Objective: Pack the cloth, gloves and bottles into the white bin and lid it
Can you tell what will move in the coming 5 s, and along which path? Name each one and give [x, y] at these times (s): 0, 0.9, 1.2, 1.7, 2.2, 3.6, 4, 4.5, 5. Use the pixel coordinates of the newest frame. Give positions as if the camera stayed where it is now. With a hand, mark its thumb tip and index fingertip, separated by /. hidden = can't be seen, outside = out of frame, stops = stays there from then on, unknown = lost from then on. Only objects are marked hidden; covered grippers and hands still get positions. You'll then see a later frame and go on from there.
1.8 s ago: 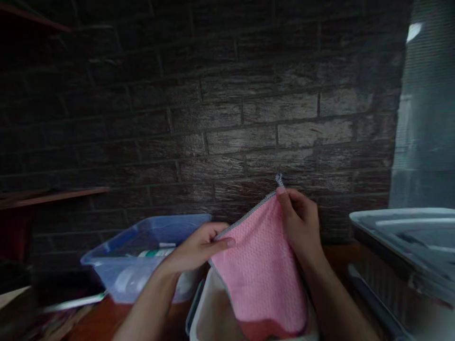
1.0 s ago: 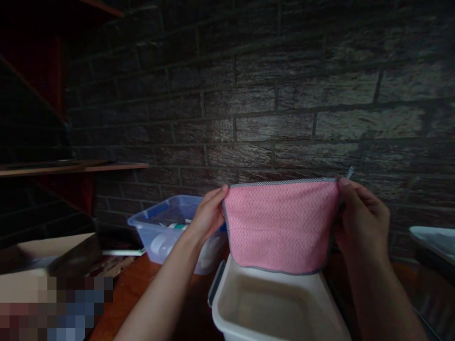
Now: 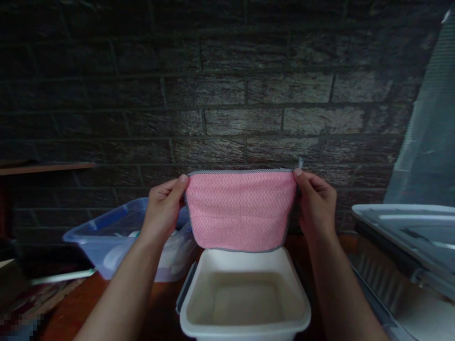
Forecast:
pink cloth with gray trim: [240, 210] [245, 211] [246, 212] [246, 213] [247, 213] [253, 213] [248, 214] [250, 224] [251, 208]
left hand: [189, 180]/[193, 191] [193, 180]/[196, 195] [193, 179]/[197, 195] [191, 179]/[193, 200] [190, 179]/[190, 202] [202, 185]/[207, 189] [198, 183]/[202, 191] [200, 193]/[201, 191] [205, 185]/[200, 202]
right hand: [298, 172]/[293, 176] [301, 171]/[294, 178] [301, 171]/[295, 179] [299, 174]/[295, 178] [303, 173]/[299, 179] [310, 170]/[303, 176] [305, 171]/[298, 179] [292, 182]/[290, 182] [297, 174]/[290, 179]

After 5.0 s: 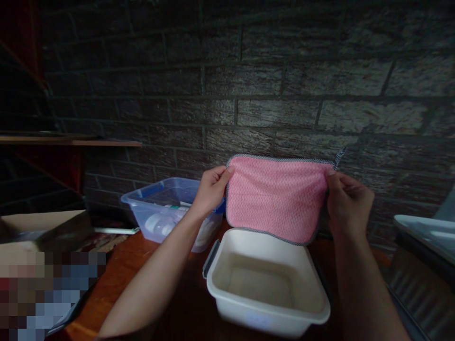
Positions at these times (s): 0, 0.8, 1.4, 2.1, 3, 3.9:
pink cloth with gray trim: [276, 198] [272, 196] [276, 203] [270, 211] [250, 208] [264, 191]
left hand: [234, 170]/[228, 185] [233, 171]/[230, 179] [234, 170]/[229, 182] [236, 172]/[234, 182] [229, 178]/[229, 179] [228, 173]/[227, 165]
right hand: [330, 170]/[320, 175] [334, 169]/[323, 181] [335, 172]/[326, 183] [325, 179]/[319, 185] [287, 194]/[291, 180] [311, 179]/[309, 173]

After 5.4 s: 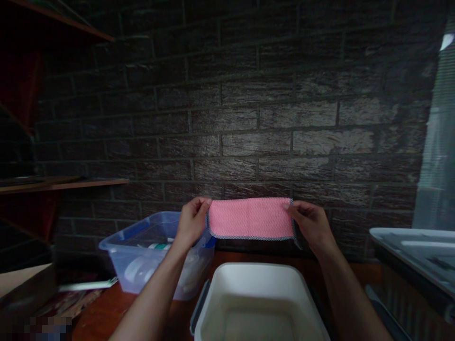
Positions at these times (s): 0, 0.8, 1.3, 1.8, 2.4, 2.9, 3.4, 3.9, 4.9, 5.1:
left hand: [212, 200]/[213, 207] [209, 197]/[208, 203] [216, 219]/[216, 199] [215, 218]/[220, 209] [223, 207]/[222, 210] [226, 205]/[224, 213] [221, 204]/[221, 203] [219, 203]/[220, 205] stops
right hand: [285, 206]/[285, 212] [295, 197]/[287, 205] [289, 204]/[294, 200] [280, 214]/[281, 204] [292, 207]/[291, 209] [297, 202]/[293, 210] [299, 202]/[295, 208] [292, 207]/[305, 203] [292, 204]/[296, 206] [295, 203]/[300, 203]

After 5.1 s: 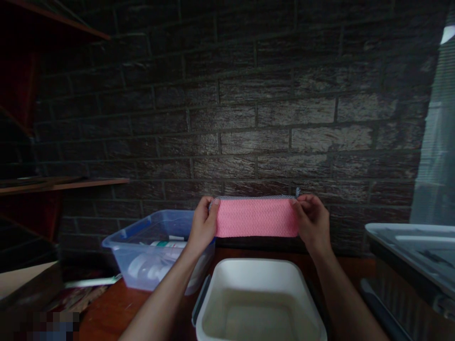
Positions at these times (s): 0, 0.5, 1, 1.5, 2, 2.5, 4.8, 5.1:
pink cloth with gray trim: [257, 217] [259, 219] [261, 221] [257, 230] [266, 286] [261, 310] outside outside
left hand: [218, 201]/[219, 206] [224, 205]/[226, 198] [231, 210]/[231, 208] [221, 209]/[222, 216] [238, 250]/[231, 263] [237, 269]/[241, 279] [249, 335]/[261, 320] [253, 334]/[262, 322]
right hand: [292, 201]/[298, 200] [295, 199]/[296, 203] [297, 199]/[299, 203] [298, 211]/[298, 213] [293, 245]/[292, 251] [276, 268]/[274, 271] [283, 329]/[272, 333] [286, 332]/[275, 331]

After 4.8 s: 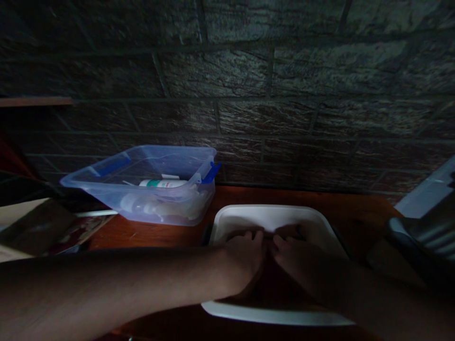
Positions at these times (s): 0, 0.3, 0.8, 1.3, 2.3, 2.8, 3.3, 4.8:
pink cloth with gray trim: [271, 277] [272, 277] [271, 275] [270, 271] [275, 279] [273, 278] [272, 270] [272, 264]
left hand: [252, 257]/[263, 244] [256, 257]/[263, 246] [255, 265]/[260, 247] [254, 252]/[263, 244] [255, 270]/[262, 244] [254, 276]/[263, 247] [259, 260]/[267, 242] [260, 250]/[262, 254]
right hand: [286, 253]/[273, 253] [288, 255]/[275, 251] [288, 252]/[272, 244] unknown

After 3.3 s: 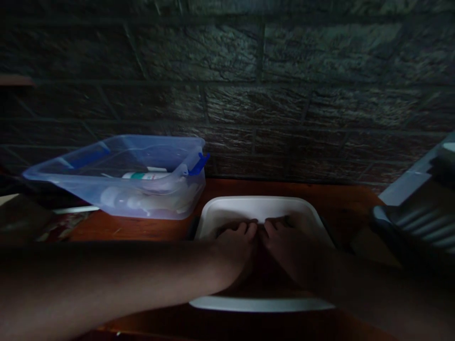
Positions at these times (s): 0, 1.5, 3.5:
left hand: [248, 252]/[257, 234] [249, 242]/[252, 246] [252, 243]/[254, 244]

